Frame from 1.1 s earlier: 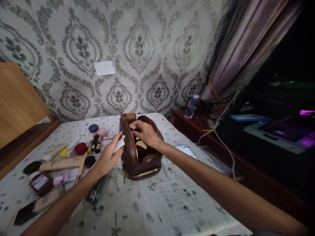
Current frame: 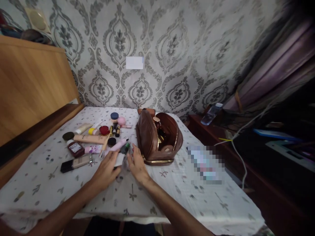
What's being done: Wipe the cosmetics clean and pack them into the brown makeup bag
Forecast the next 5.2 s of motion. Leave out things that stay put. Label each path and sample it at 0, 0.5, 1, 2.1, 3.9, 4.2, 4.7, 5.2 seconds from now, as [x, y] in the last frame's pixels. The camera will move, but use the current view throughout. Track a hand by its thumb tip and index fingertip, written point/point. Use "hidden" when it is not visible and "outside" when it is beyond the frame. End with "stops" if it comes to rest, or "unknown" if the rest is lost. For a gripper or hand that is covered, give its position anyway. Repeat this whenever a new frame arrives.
white wipe: [119, 160] [125, 165] [118, 141] [106, 156] [140, 156] [157, 124] [156, 126] [155, 125]
dark green bottle: [125, 152] [122, 146] [121, 163] [115, 161] [144, 137] [189, 105] [169, 108] [162, 112]
left hand: [117, 164]/[122, 148] [126, 166]/[128, 149] [119, 135]/[124, 139] [113, 156]/[118, 159] [146, 154]/[152, 151] [156, 124]/[163, 118] [161, 125]/[161, 122] [158, 127]/[162, 121]
right hand: [127, 154]/[129, 143] [122, 152]/[121, 151] [123, 150]/[117, 156] [124, 146]/[124, 143] [162, 143]/[159, 144] [202, 106]/[201, 109] [171, 102]/[170, 101] [161, 106]/[160, 106]

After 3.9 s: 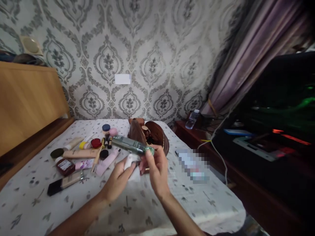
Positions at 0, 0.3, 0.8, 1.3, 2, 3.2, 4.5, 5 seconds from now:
white wipe: [131, 164] [145, 133] [145, 134] [143, 134] [143, 134] [145, 134] [120, 144] [120, 158]
dark green bottle: [133, 146] [163, 116] [152, 118] [147, 122] [143, 125] [143, 125] hidden hidden
left hand: [136, 161]/[142, 158] [144, 133]/[149, 127] [148, 134]/[148, 130] [146, 135]/[149, 130] [146, 135]/[149, 130] [149, 133]/[150, 129] [127, 145]/[124, 140] [119, 157]/[121, 153]
right hand: [148, 149]/[147, 151] [175, 116]/[176, 118] [155, 112]/[154, 111] [147, 116]/[147, 116] [141, 126]/[141, 126] [145, 127]/[141, 127] [155, 116]/[151, 114] [183, 126]/[178, 126]

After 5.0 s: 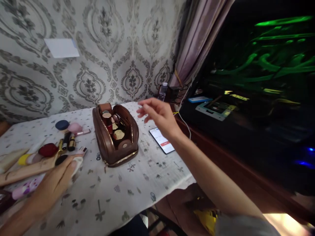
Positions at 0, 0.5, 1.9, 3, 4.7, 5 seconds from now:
white wipe: [77, 164] [80, 189] [72, 174] [50, 187] [13, 204] [79, 131]
pale pink tube with silver cap: [80, 153] [80, 153] hidden [48, 201] [52, 175] [117, 116]
left hand: [74, 164]/[80, 156] [78, 194]/[87, 182] [69, 181]/[72, 161] [51, 190]/[57, 171] [28, 158]/[38, 169] [85, 119]/[92, 119]
right hand: [142, 105]/[138, 106] [89, 175]/[87, 175] [59, 187]/[68, 173] [50, 176]/[68, 165] [69, 173]/[78, 161] [134, 98]/[133, 105]

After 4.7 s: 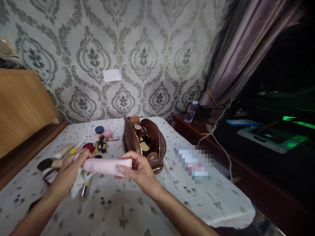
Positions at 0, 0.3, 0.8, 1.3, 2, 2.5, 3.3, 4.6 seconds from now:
white wipe: [77, 180] [121, 137] [138, 131] [137, 130] [115, 142] [99, 165] [81, 185] [80, 187]
pale pink tube with silver cap: [106, 166] [154, 129] [145, 111] [139, 128] hidden hidden hidden hidden
slim cream-gold tube: [85, 189] [85, 189] [85, 189] [85, 189] [85, 189] hidden hidden [85, 163]
left hand: [90, 149]/[91, 160] [128, 128]/[129, 129] [145, 132]/[143, 126] [142, 129]/[141, 124] [121, 140]/[120, 137] [104, 162]/[106, 161] [80, 183]/[87, 175] [79, 181]/[86, 176]
right hand: [117, 167]/[118, 161] [173, 117]/[170, 122] [148, 103]/[148, 106] [135, 121]/[138, 125] [137, 125]/[133, 128] [138, 124]/[131, 124] [95, 176]/[87, 167] [79, 188]/[81, 177]

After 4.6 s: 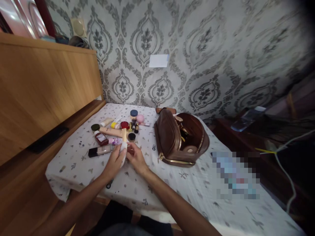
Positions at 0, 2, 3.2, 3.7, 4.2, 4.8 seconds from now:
white wipe: [123, 152] [116, 134] [121, 139] [129, 144] [133, 151] [136, 152]
slim cream-gold tube: [125, 136] [131, 141] [133, 139] [130, 126] [151, 132] [152, 128]
left hand: [124, 147]/[126, 146] [119, 121]/[119, 127] [126, 128]/[125, 129] [136, 135]/[134, 134] [142, 146]/[140, 140] [146, 148]/[140, 143]
right hand: [123, 152]/[124, 145] [126, 147]/[124, 150] [127, 148]/[132, 147] [135, 144]/[135, 142] [143, 135]/[140, 137] [143, 138]/[141, 136]

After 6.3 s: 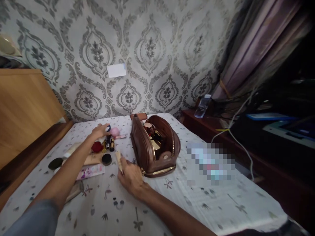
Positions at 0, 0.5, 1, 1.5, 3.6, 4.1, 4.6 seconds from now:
white wipe: [107, 129] [106, 129] [107, 129] [107, 130] hidden [117, 185] [107, 182]
slim cream-gold tube: [119, 161] [120, 149] hidden hidden [156, 128] stops
peach jar with blue lid: [108, 129] [106, 127] [107, 127] [107, 127] [117, 183] [123, 174] [116, 190]
right hand: [122, 172]/[120, 163] [130, 161]/[127, 152] [159, 128]/[155, 128] [154, 128]/[155, 130] [114, 208]/[116, 175] [123, 182]/[119, 171] [118, 193]/[115, 177]

